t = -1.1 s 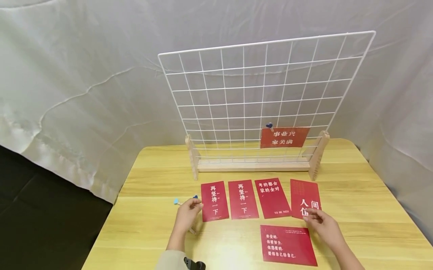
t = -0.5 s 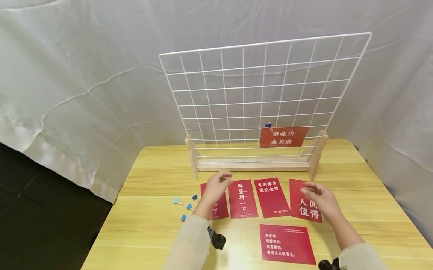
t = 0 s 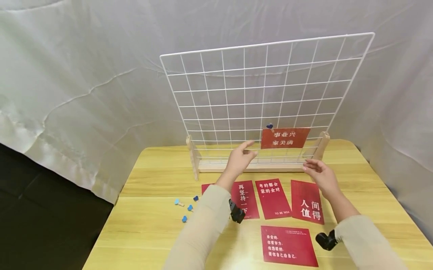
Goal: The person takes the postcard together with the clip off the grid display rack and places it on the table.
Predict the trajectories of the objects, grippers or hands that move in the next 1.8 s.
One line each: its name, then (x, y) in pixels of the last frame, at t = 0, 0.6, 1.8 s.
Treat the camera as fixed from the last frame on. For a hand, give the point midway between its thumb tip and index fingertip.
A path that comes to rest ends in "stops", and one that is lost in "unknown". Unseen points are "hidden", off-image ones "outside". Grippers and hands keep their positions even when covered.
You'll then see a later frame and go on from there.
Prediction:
left hand: (257, 146) (272, 129) (274, 125)
right hand: (307, 164) (309, 139) (308, 133)

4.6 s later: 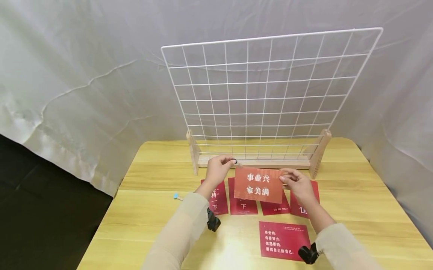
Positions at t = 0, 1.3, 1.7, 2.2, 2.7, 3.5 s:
orange-red postcard with white Chinese text: (258, 184) (237, 217) (232, 224) (227, 228) (226, 239) (226, 246)
small wooden clip with dark blue heart: (236, 162) (206, 199) (198, 207) (182, 211) (172, 212) (170, 213)
left hand: (236, 160) (205, 196) (197, 204) (183, 208) (170, 210) (169, 212)
right hand: (282, 174) (258, 204) (252, 207) (245, 211) (243, 221) (243, 229)

